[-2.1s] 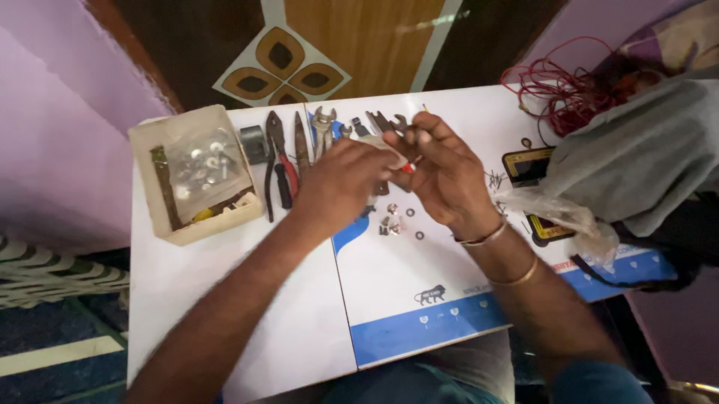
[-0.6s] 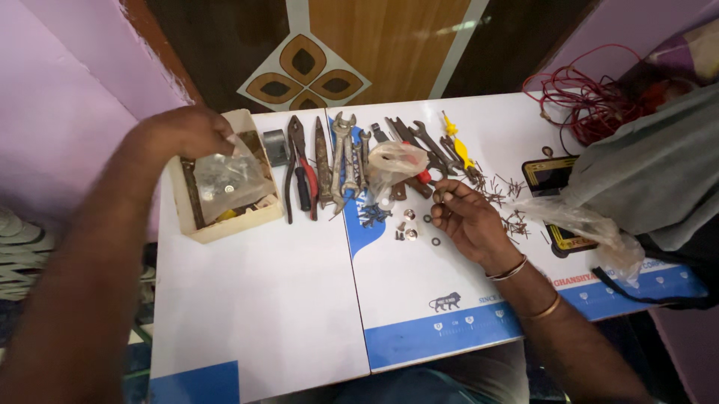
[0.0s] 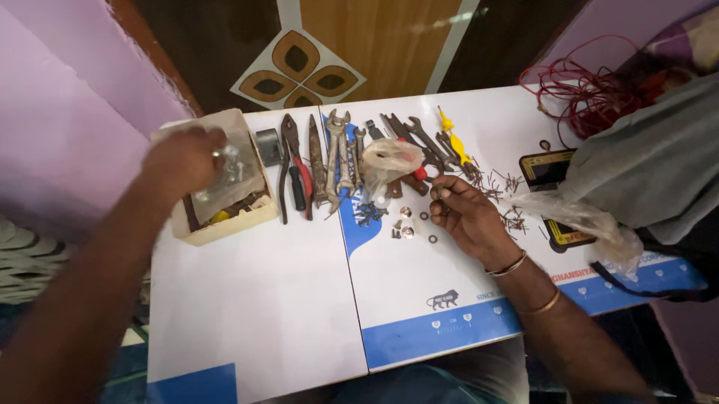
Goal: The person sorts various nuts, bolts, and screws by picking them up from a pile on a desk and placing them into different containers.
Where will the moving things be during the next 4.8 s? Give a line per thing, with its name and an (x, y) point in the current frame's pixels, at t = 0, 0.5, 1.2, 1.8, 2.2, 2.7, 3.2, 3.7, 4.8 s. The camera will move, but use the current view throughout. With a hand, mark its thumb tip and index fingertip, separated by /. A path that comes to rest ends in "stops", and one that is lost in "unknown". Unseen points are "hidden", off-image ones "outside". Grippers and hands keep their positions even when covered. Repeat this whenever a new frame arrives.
small bolt with nut: (443, 193) (433, 203) (431, 195) (429, 195) (431, 197) (424, 196) (427, 191) (425, 193) (432, 203)
left hand: (219, 153)/(219, 140) (429, 210)/(433, 184) (420, 198)/(422, 188) (417, 202)/(424, 194) (420, 204)/(428, 196) (416, 196)/(419, 195) (416, 197)/(417, 190) (416, 197)/(416, 190) (425, 204)/(425, 202)

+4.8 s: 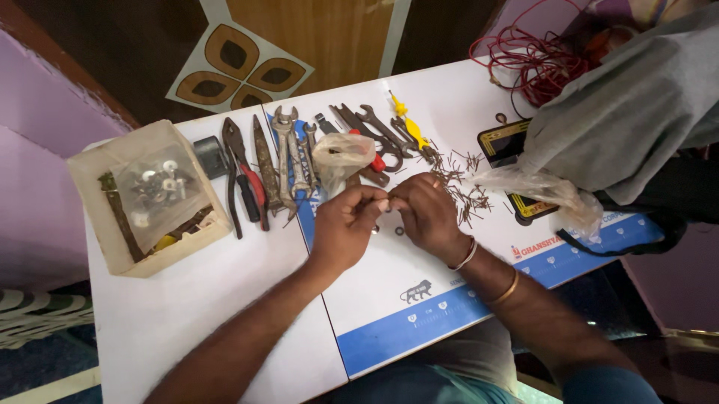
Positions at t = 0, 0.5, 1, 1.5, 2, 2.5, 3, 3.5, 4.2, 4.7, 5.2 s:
small bolt with nut: (389, 202) (394, 200) (392, 199) (379, 180) (378, 181) (378, 183) (378, 185) (383, 192) hidden hidden hidden
left hand: (383, 204)/(383, 201) (381, 213)/(391, 203) (385, 198)/(380, 190) (362, 179)/(362, 173) (367, 184)/(366, 178) (370, 188)/(368, 181) (371, 191)/(367, 183) (365, 203)/(376, 196) (363, 189)/(363, 185) (368, 192)/(366, 186) (371, 190)/(369, 185)
right hand: (391, 198)/(394, 197) (398, 194)/(393, 207) (390, 194)/(397, 194) (398, 181)/(389, 168) (387, 187)/(382, 175) (385, 188)/(379, 176) (383, 189)/(379, 175) (388, 191)/(387, 192) (406, 170)/(396, 169) (442, 208)/(436, 208) (449, 348)/(442, 327)

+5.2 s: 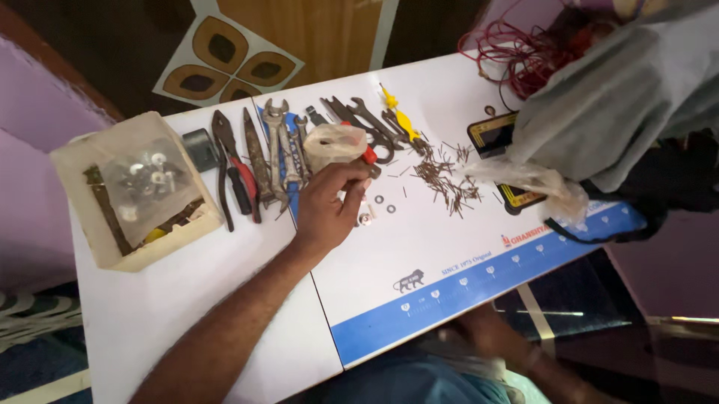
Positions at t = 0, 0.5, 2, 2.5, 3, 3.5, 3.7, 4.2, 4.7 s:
dark flat washer: (391, 209) (391, 209) (391, 209) (391, 209) (391, 209) (391, 209) (383, 216) (385, 218) (385, 185)
left hand: (365, 182)/(362, 177) (364, 199)/(359, 189) (329, 172)/(326, 153) (336, 205)/(350, 198) (331, 206)/(332, 202) (359, 185)/(365, 175) (331, 154)/(336, 141) (331, 149)/(332, 139) (387, 203)/(384, 183)
right hand: (443, 339)/(436, 319) (458, 329)/(433, 318) (347, 119)/(351, 118) (385, 197)/(378, 189) (387, 207)/(381, 201) (383, 186)/(376, 183) (391, 210)/(388, 203) (400, 221)/(397, 213) (395, 186)/(396, 178)

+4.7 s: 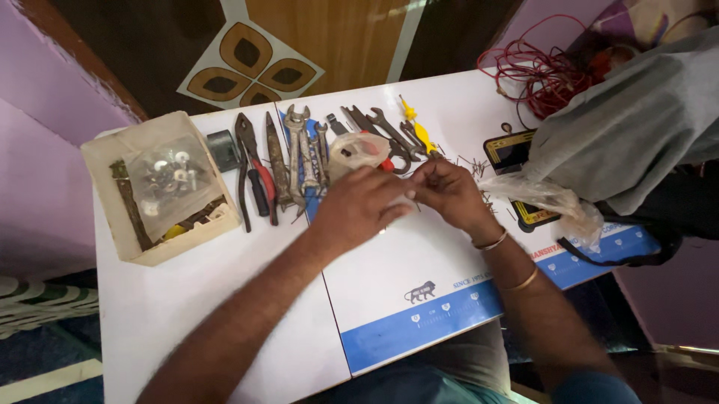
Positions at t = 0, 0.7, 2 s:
left hand: (406, 207)/(404, 187) (377, 167)/(381, 158) (352, 151)/(361, 141)
right hand: (411, 191)/(413, 183) (378, 226)/(373, 220) (416, 172)/(411, 161)

